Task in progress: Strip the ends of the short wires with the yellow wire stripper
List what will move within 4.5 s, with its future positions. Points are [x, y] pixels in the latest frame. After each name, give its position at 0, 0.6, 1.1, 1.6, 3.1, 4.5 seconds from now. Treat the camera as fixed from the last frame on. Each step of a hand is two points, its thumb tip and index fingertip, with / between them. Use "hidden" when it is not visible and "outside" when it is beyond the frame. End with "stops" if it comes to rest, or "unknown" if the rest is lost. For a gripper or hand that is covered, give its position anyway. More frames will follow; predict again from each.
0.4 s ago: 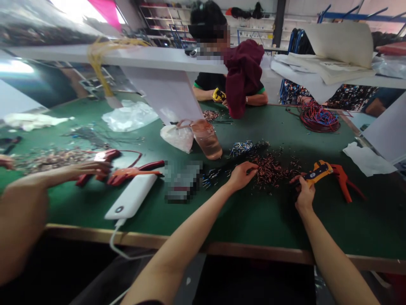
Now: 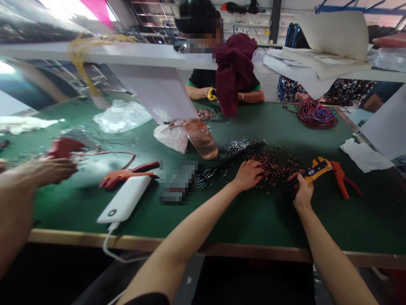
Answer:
yellow wire stripper: [317, 170] [317, 170] [285, 173] [273, 179] [276, 177] [269, 183]
left hand: [261, 177]/[266, 173] [274, 175]/[272, 177] [264, 178]/[260, 174] [263, 181]/[264, 177] [259, 179]/[257, 184] [260, 187]/[261, 194]
right hand: [299, 174]/[301, 172] [298, 174]/[301, 172] [275, 188]/[269, 181] [266, 197]/[263, 195] [266, 193]/[264, 188] [260, 194]/[263, 198]

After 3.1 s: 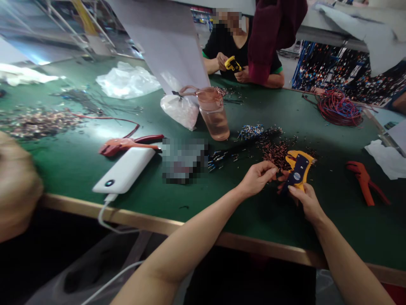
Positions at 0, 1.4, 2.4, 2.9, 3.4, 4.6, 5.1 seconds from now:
yellow wire stripper: [299, 169] [290, 175] [359, 168] [349, 167] [316, 164] [296, 171] [300, 169]
left hand: [281, 169]/[276, 175] [282, 179]/[281, 186] [294, 171]/[296, 166] [294, 164]/[295, 165] [278, 160]/[277, 161] [284, 168]/[285, 166] [285, 171]/[280, 176]
right hand: [287, 186]/[282, 180] [279, 186]/[280, 192] [331, 170]/[333, 168] [326, 169]/[327, 167] [301, 179]/[296, 172] [286, 187]/[280, 184] [288, 185]/[283, 184]

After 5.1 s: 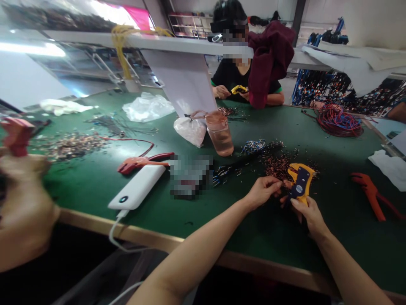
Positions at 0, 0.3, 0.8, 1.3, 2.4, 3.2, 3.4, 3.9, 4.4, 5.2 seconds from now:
yellow wire stripper: [301, 182] [302, 181] [296, 182] [295, 183] [294, 185] [371, 184] [369, 183] [352, 180] [332, 176] [301, 180]
left hand: [286, 184]/[282, 189] [282, 178]/[278, 186] [282, 180]/[284, 187] [287, 184]/[285, 194] [286, 188]/[284, 197] [295, 180]/[297, 172] [312, 182]/[311, 176] [306, 177]/[307, 184] [281, 174]/[283, 175] [280, 184]/[282, 176]
right hand: [289, 199]/[285, 198] [290, 197]/[287, 193] [285, 199]/[284, 196] [285, 200]/[284, 197] [284, 199]/[289, 207] [345, 182]/[349, 180] [343, 182]/[348, 179] [334, 182]/[336, 178] [315, 184]/[317, 177] [291, 199]/[287, 190]

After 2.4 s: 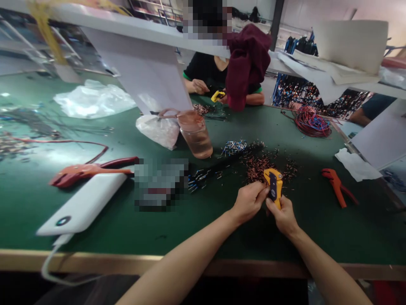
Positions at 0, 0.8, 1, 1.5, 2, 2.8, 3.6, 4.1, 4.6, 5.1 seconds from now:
yellow wire stripper: [274, 186] [336, 179] [335, 178] [322, 177] [307, 174] [280, 180] stops
left hand: [266, 188]/[265, 197] [275, 180]/[277, 172] [290, 180]/[289, 175] [286, 176]/[286, 182] [262, 175]/[265, 176] [261, 185]/[263, 177] [259, 182]/[260, 179] [263, 186]/[262, 187] [265, 185]/[261, 186] [261, 184]/[259, 186]
right hand: [265, 200]/[270, 207] [317, 179]/[321, 176] [316, 178]/[320, 176] [308, 179]/[310, 176] [292, 182]/[294, 176] [271, 199]/[267, 190] [269, 202]/[263, 190] [271, 198]/[266, 188] stops

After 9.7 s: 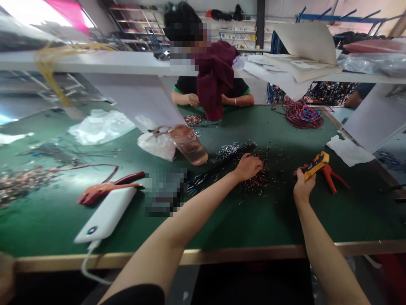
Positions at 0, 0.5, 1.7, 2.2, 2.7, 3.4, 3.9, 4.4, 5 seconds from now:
yellow wire stripper: [316, 165] [311, 165] [304, 164] [298, 164] [293, 164] [290, 166] [288, 167] [293, 166] [277, 174]
left hand: [260, 167]/[261, 170] [249, 170]/[247, 174] [239, 169]/[246, 167] [244, 185]/[245, 182] [241, 181]/[241, 184] [242, 190]/[241, 192] [242, 186]/[244, 185] [244, 187]/[248, 186] [247, 187]/[251, 184]
right hand: [298, 169]/[304, 166] [294, 170]/[299, 166] [288, 171]/[294, 167] [284, 172]/[289, 168] [278, 174]/[284, 169] [276, 176]/[282, 170] [275, 177]/[280, 171] [277, 175]/[282, 170] [264, 187]/[265, 181]

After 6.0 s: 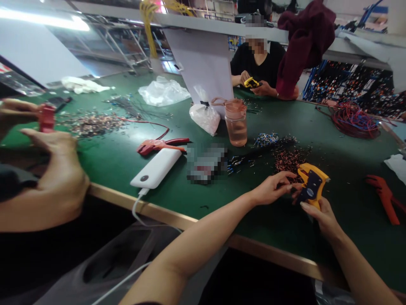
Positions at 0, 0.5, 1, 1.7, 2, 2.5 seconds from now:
left hand: [293, 188]/[297, 179] [296, 187]/[297, 178] [299, 188]/[294, 188] [295, 181]/[292, 186] [301, 181]/[296, 187] [298, 181]/[297, 188]

